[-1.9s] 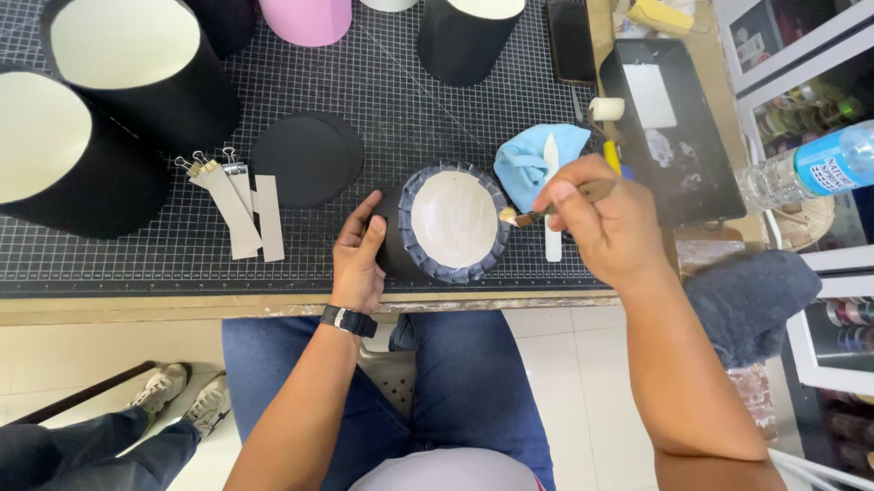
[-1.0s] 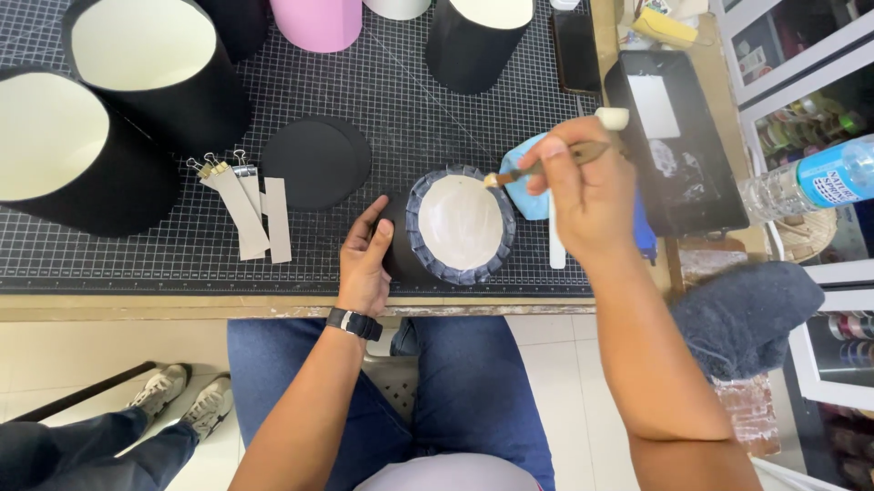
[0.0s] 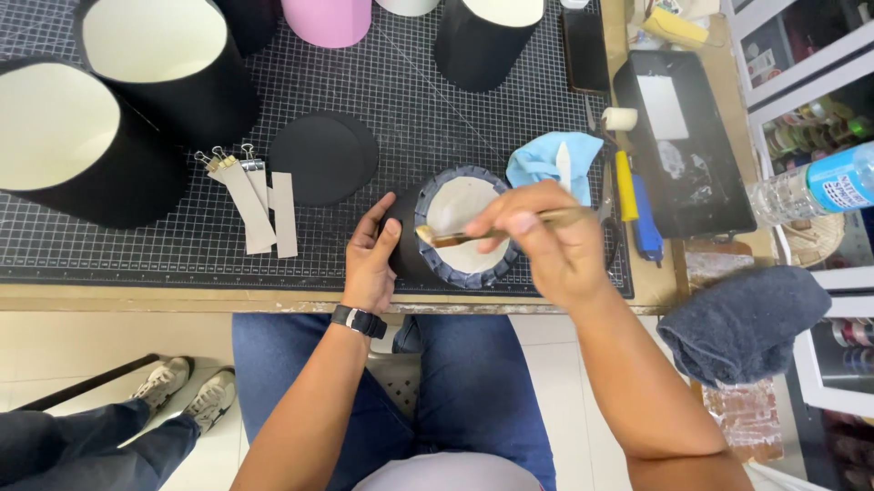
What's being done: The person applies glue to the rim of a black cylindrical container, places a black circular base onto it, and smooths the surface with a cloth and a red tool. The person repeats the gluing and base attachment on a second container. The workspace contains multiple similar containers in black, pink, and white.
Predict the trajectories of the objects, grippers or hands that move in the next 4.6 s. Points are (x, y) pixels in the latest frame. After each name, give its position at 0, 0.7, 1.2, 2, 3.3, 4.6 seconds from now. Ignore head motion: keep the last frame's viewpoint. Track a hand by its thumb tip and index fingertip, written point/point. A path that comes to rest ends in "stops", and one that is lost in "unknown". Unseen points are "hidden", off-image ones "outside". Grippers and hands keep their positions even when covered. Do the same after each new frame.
wooden glue brush: (500, 228) (514, 238) (499, 229) (497, 216) (560, 271) (589, 199)
right hand: (522, 213)/(494, 224) (540, 224)/(515, 233) (510, 211)/(487, 222) (518, 197)/(489, 203) (574, 256)/(543, 262) (613, 185)/(579, 194)

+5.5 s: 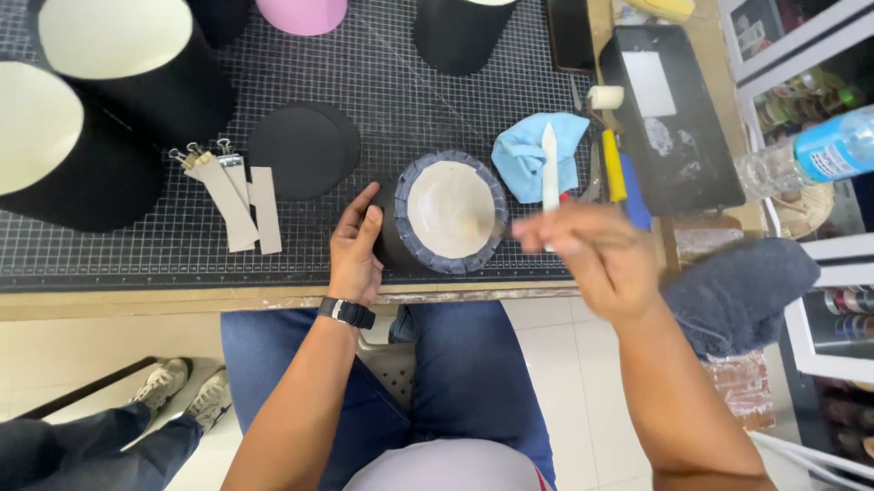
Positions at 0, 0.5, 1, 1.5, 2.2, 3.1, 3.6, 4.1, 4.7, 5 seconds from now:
wooden glue brush: (546, 235) (499, 244) (488, 184) (479, 239) (539, 182) (577, 141) (700, 186) (681, 176) (674, 182) (674, 182)
black cylindrical container: (442, 218) (439, 217) (438, 218) (439, 219) (443, 218) (440, 215) (419, 214) stops
black circular base: (298, 153) (298, 153) (298, 153) (298, 153) (298, 153) (298, 153) (298, 153) (299, 148) (355, 117) (447, 240)
left hand: (374, 206)/(371, 187) (372, 209)/(370, 188) (374, 209)/(371, 188) (373, 209)/(370, 188) (375, 208)/(372, 189) (373, 204)/(372, 187) (353, 171)/(334, 141) (333, 168)/(295, 105) (347, 150)/(351, 160) (422, 322)/(430, 328)
right hand: (563, 240)/(533, 235) (498, 259)/(484, 253) (502, 190)/(478, 188) (482, 253)/(466, 253) (554, 189)/(531, 183) (605, 121)/(580, 131) (696, 179)/(699, 169) (660, 196)/(683, 177) (538, 198)/(569, 163) (471, 247)/(488, 232)

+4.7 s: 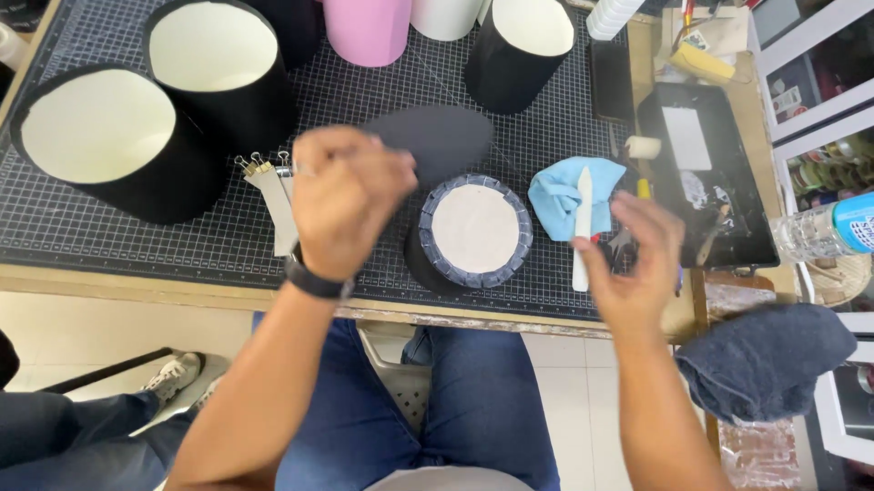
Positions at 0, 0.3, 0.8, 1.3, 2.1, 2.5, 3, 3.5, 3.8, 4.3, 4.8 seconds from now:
black circular base: (423, 145) (493, 265) (514, 243) (502, 224) (479, 224) (477, 225) (476, 226) (476, 225) (475, 226) stops
left hand: (414, 173)/(415, 182) (464, 339)/(471, 346) (446, 227)/(437, 234) (394, 224)/(407, 198) (442, 248)/(415, 200) (441, 249)/(415, 200) (446, 247)/(416, 197) (445, 250)/(415, 198) (446, 249)/(416, 198) (448, 241)/(422, 187) (462, 200)/(472, 159)
right hand: (578, 235)/(613, 205) (514, 274)/(532, 262) (553, 250)/(557, 246) (525, 218)/(530, 211) (502, 215)/(509, 214) (500, 216)/(509, 215) (497, 221)/(506, 218) (496, 226)/(513, 229) (493, 229)/(516, 230) (484, 233)/(521, 206) (481, 256)/(527, 191)

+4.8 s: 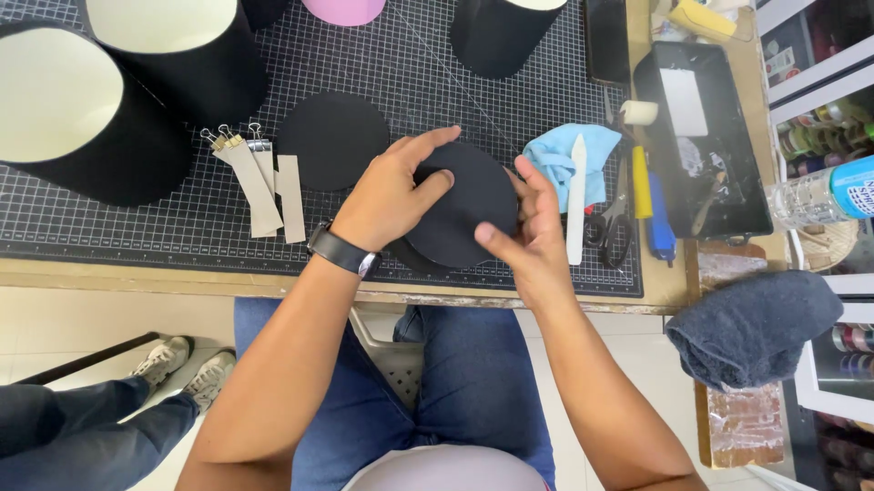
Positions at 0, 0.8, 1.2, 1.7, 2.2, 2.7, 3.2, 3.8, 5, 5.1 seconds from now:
black cylindrical container: (451, 217) (444, 223) (444, 223) (444, 223) (444, 223) (447, 221) (448, 216) (452, 236) (447, 223) (447, 227)
black circular base: (459, 205) (452, 209) (452, 209) (452, 218) (450, 224) (453, 215) (453, 208) (458, 230) (454, 216) (453, 221)
light blue cloth: (571, 164) (571, 164) (571, 164) (571, 164) (568, 160) (482, 175) (456, 156) (512, 211) (510, 199) (520, 204)
left hand: (450, 174)/(461, 128) (439, 152)/(437, 107) (441, 144)/(439, 105) (446, 153)/(448, 117) (400, 106)/(421, 118) (441, 215)/(345, 171) (434, 194)/(336, 136) (458, 232)/(347, 163) (450, 215)/(421, 147) (452, 209)/(431, 150)
right hand: (472, 233)/(520, 162) (527, 181)/(511, 145) (486, 155)/(481, 151) (484, 161)/(479, 159) (562, 155)/(578, 146) (484, 184)/(491, 187) (431, 144)/(432, 139) (486, 178)/(485, 166) (498, 158)/(491, 158) (519, 166)/(510, 164)

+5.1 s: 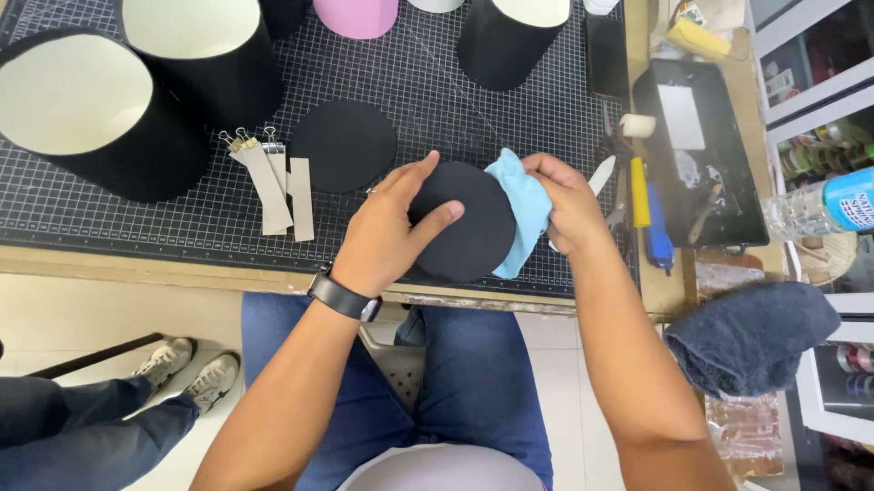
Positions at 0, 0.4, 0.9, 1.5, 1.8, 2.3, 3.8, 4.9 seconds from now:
black cylindrical container: (452, 228) (457, 241) (454, 248) (453, 232) stops
black circular base: (457, 221) (462, 235) (458, 242) (459, 223) stops
light blue cloth: (522, 209) (516, 230) (481, 206) (515, 209) (466, 179) (468, 167) (476, 135) (476, 135)
red plastic scraper: (566, 189) (566, 189) (566, 189) hidden hidden hidden (579, 147) (426, 187)
left hand: (457, 210)/(438, 154) (463, 212)/(455, 161) (454, 234)/(391, 161) (465, 228)/(367, 152) (463, 228)/(359, 151) (476, 224)/(358, 148) (453, 319)/(361, 184) (473, 285)/(366, 174)
right hand: (522, 172)/(513, 171) (508, 197)/(507, 198) (461, 185)/(456, 182) (491, 171)/(492, 170) (433, 167)/(432, 160) (448, 163)/(441, 150) (578, 116)/(591, 126) (446, 201)/(427, 162)

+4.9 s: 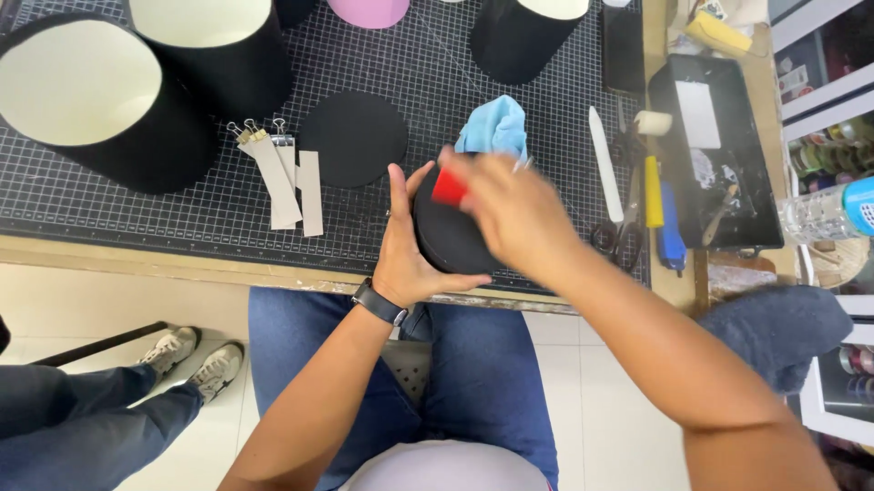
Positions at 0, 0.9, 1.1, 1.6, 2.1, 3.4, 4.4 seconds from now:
black cylindrical container: (466, 226) (470, 226) (470, 220) (473, 221) (472, 222) (489, 232) (488, 232)
black circular base: (472, 217) (476, 217) (477, 210) (479, 213) (478, 215) (495, 224) (494, 223)
red plastic scraper: (453, 187) (450, 229) (462, 168) (473, 249) (465, 176) (473, 193) (461, 206)
left hand: (486, 283)/(381, 168) (483, 288)/(390, 158) (478, 284)/(394, 150) (481, 286)/(400, 152) (481, 287)/(399, 152) (500, 299)/(406, 171) (499, 298)/(411, 173)
right hand: (462, 198)/(443, 157) (463, 234)/(434, 212) (472, 175)/(464, 166) (501, 233)/(457, 236) (483, 180)/(454, 162) (488, 208)/(467, 170) (488, 215)/(453, 190)

